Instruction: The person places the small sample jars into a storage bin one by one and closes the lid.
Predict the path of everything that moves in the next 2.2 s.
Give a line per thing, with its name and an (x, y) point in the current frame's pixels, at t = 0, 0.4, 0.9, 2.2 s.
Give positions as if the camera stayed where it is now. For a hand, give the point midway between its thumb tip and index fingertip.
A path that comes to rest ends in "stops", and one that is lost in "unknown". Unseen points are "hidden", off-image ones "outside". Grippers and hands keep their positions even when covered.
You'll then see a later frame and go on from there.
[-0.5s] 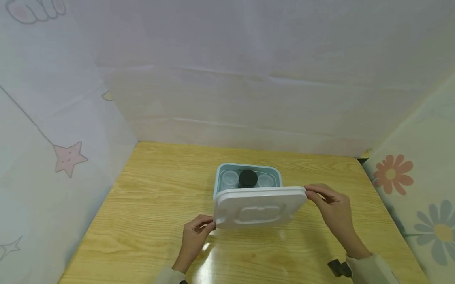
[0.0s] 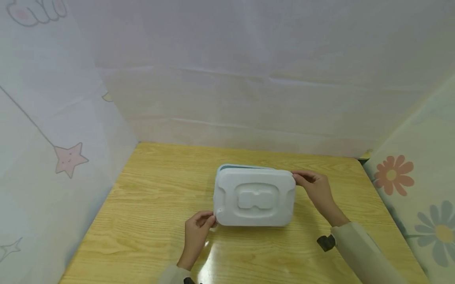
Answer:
white plastic bin lid: (255, 197) (251, 190) (249, 188) (250, 185)
left hand: (220, 217) (218, 207) (218, 202) (220, 188)
right hand: (298, 175) (288, 168) (284, 168) (284, 168)

